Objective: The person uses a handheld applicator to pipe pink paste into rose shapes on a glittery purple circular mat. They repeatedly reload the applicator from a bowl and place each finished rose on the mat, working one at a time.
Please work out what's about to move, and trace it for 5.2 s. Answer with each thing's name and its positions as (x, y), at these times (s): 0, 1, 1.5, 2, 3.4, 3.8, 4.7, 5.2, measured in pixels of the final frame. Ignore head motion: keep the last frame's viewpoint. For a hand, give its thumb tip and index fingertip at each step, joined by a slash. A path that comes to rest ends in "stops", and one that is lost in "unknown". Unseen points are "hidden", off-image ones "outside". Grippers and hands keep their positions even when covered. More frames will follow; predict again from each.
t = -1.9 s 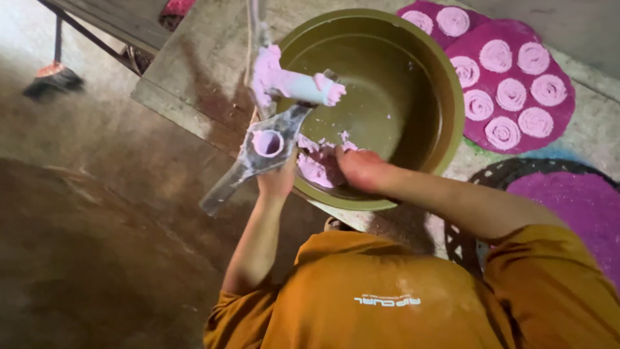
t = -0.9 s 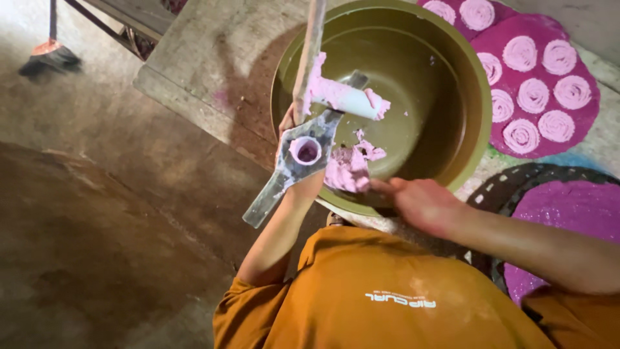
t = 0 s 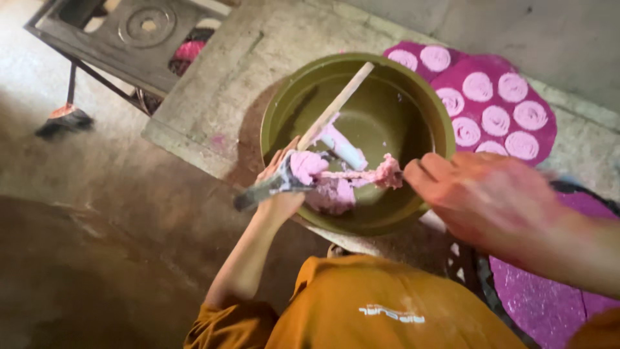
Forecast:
wooden press handle with orange metal barrel: (298, 172) (295, 151) (250, 123) (431, 241) (528, 267) (532, 261) (566, 276) outside
wooden press handle with white plunger: (322, 126) (283, 87) (253, 64) (587, 251) (581, 278) (587, 276) outside outside
paste-covered spatula: (373, 175) (346, 147) (335, 190) hidden (329, 173) stops
left hand: (322, 169)/(325, 154) (305, 146)/(297, 131) (277, 137)/(267, 124) (450, 264)/(465, 241) (499, 197)/(518, 201) (509, 186)/(526, 195) (513, 243)/(524, 237) (493, 273)/(502, 264)
right hand: (435, 181)/(416, 165) (370, 176)/(361, 162) (361, 201)/(348, 189) (596, 244)/(607, 191) (615, 322)/(577, 342) outside/(586, 343) outside/(617, 338) outside/(615, 332)

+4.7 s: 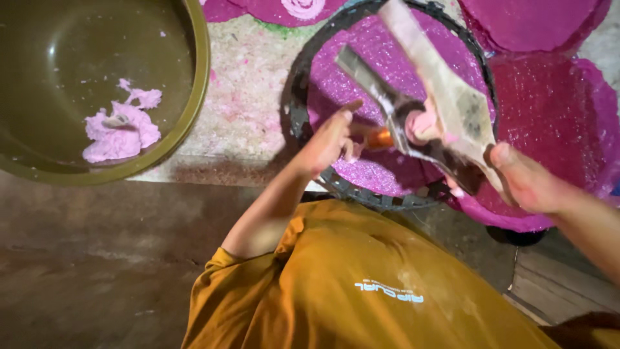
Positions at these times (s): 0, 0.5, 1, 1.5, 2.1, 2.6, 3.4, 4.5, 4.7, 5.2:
wooden press handle with orange metal barrel: (399, 126) (471, 121) (505, 157) (479, 152) (463, 144) (452, 127) (455, 94) (357, 145) (340, 139) (338, 144)
wooden press handle with white plunger: (463, 114) (516, 110) (559, 137) (529, 130) (510, 127) (497, 118) (518, 87) (403, 127) (383, 127) (385, 130)
left hand: (346, 113)/(358, 96) (338, 157)/(343, 142) (243, 156)/(212, 93) (452, 235)/(497, 249) (439, 228)/(454, 247) (408, 197)/(410, 192) (81, 138)/(79, 147) (292, 84)/(301, 69) (270, 70)/(288, 70) (261, 61)/(278, 69)
right hand: (500, 148)/(450, 164) (510, 149)/(436, 179) (497, 202)/(459, 228) (472, 182)/(434, 215) (457, 158)/(414, 203) (464, 148)/(416, 198) (502, 138)/(413, 161) (445, 146)/(420, 169) (423, 148)/(412, 176) (423, 149)/(422, 172)

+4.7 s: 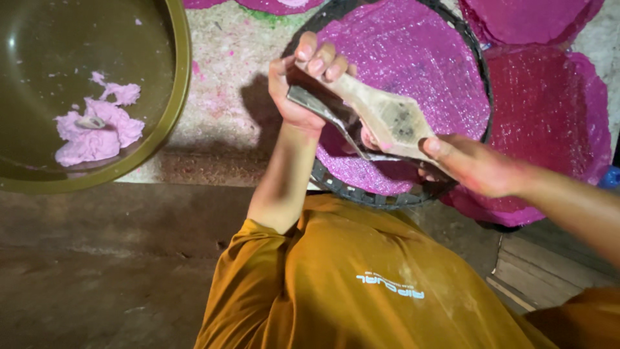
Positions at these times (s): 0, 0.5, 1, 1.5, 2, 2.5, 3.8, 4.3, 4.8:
wooden press handle with orange metal barrel: (353, 134) (353, 139) (359, 126) (345, 133) (343, 117) (376, 114) (432, 82) (387, 148) (510, 103)
wooden press handle with white plunger: (397, 121) (401, 124) (418, 110) (399, 118) (394, 104) (429, 99) (480, 76) (458, 141) (559, 121)
left hand: (284, 63)/(303, 63) (276, 53)/(295, 62) (282, 34)/(304, 37) (266, 48)/(293, 50) (270, 31)/(292, 40) (307, 29)/(331, 31) (358, 124)/(357, 80) (393, 167)/(408, 130) (346, 144)/(355, 120)
right hand: (435, 143)/(422, 171) (438, 144)/(432, 167) (458, 135)/(442, 157) (442, 142)/(423, 167) (430, 129)/(419, 148) (458, 124)/(449, 150) (487, 113)/(450, 117) (469, 201)/(447, 156) (535, 174)/(491, 142)

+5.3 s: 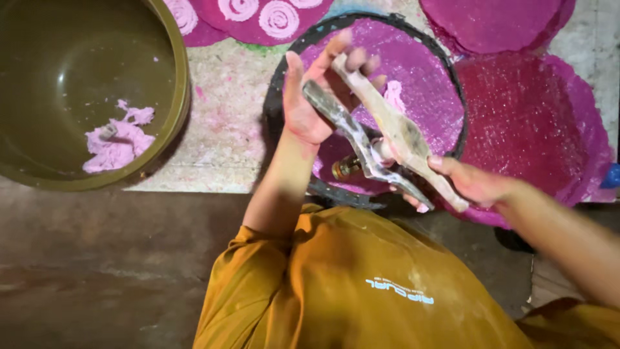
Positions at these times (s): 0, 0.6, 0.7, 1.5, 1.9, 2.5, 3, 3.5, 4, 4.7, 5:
wooden press handle with orange metal barrel: (364, 157) (343, 122) (337, 125) (359, 134) (326, 127) (343, 104) (360, 142) (373, 152) (405, 115) (430, 118) (439, 142)
wooden press handle with white plunger: (405, 141) (376, 108) (369, 115) (392, 121) (358, 113) (374, 94) (391, 131) (406, 143) (442, 110) (462, 120) (469, 148)
left hand: (289, 52)/(343, 35) (270, 48)/(290, 61) (263, 47)/(286, 61) (283, 53)/(307, 66) (246, 33)/(273, 49) (271, 9)/(293, 24) (293, 53)/(310, 65) (317, 55)/(330, 68) (356, 23)/(393, 28) (351, 129)/(360, 112) (339, 140)/(347, 128)
right hand: (434, 153)/(405, 175) (400, 123)/(406, 156) (398, 126)/(403, 161) (422, 132)/(423, 169) (390, 127)/(395, 165) (405, 108)/(410, 143) (418, 141)/(418, 182) (440, 152)/(433, 193) (466, 133)/(450, 160) (477, 146)/(446, 159) (483, 179)/(436, 177)

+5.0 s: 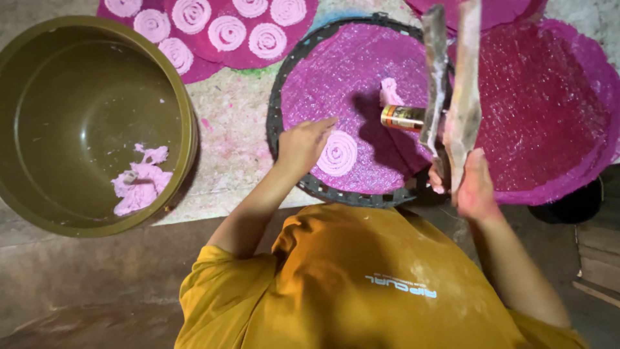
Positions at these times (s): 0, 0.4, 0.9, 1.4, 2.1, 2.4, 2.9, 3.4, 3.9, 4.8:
wooden press handle with orange metal barrel: (431, 116) (447, 130) (450, 136) (427, 109) (310, 275) (227, 222) (99, 186) outside outside outside
wooden press handle with white plunger: (464, 116) (479, 135) (482, 141) (466, 110) (396, 279) (327, 176) (76, 100) outside outside outside
paste-covered spatula: (131, 177) (131, 177) (131, 177) (131, 177) (131, 177) (131, 177) (131, 177) (87, 188) (46, 198) outside
small lump of pink paste: (389, 92) (389, 92) (389, 92) (389, 92) (389, 92) (389, 92) (193, 142) outside hidden hidden
left hand: (329, 133)/(334, 120) (314, 148)/(325, 135) (317, 142)/(330, 129) (332, 111)/(343, 77) (309, 255)/(314, 239) (230, 238)/(265, 207) (131, 191)/(134, 181) (5, 183)/outside outside outside
right hand: (484, 148)/(436, 154) (495, 164)/(443, 164) (499, 168)/(447, 169) (467, 161)/(443, 150) (429, 282)/(427, 249) (355, 110)/(340, 113) (327, 90)/(324, 74) (18, 216)/outside (82, 181)/(77, 175) outside

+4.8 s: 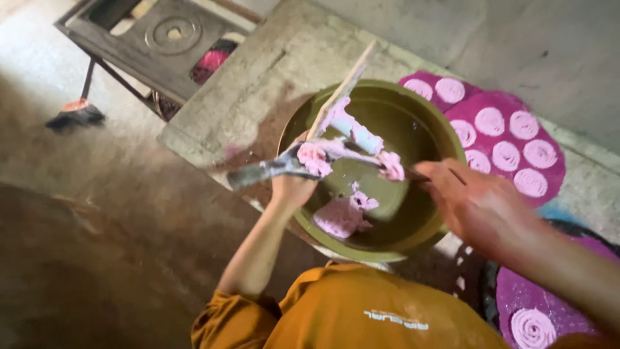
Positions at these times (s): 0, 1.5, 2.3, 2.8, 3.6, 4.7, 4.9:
wooden press handle with orange metal barrel: (302, 161) (319, 177) (303, 142) (375, 203) (558, 328) (559, 314) (569, 313)
wooden press handle with white plunger: (333, 109) (371, 136) (315, 89) (453, 159) outside outside outside
paste-covered spatula: (378, 163) (369, 178) (346, 171) (347, 177) (349, 187) stops
left hand: (329, 161)/(321, 140) (337, 179)/(327, 138) (310, 137)/(280, 110) (375, 217)/(393, 203) outside/(589, 319) (552, 223)/(607, 231) (571, 241)/(608, 236)
right hand: (423, 191)/(406, 164) (407, 192)/(396, 181) (370, 193)/(369, 190) (479, 178)/(474, 126) outside outside outside

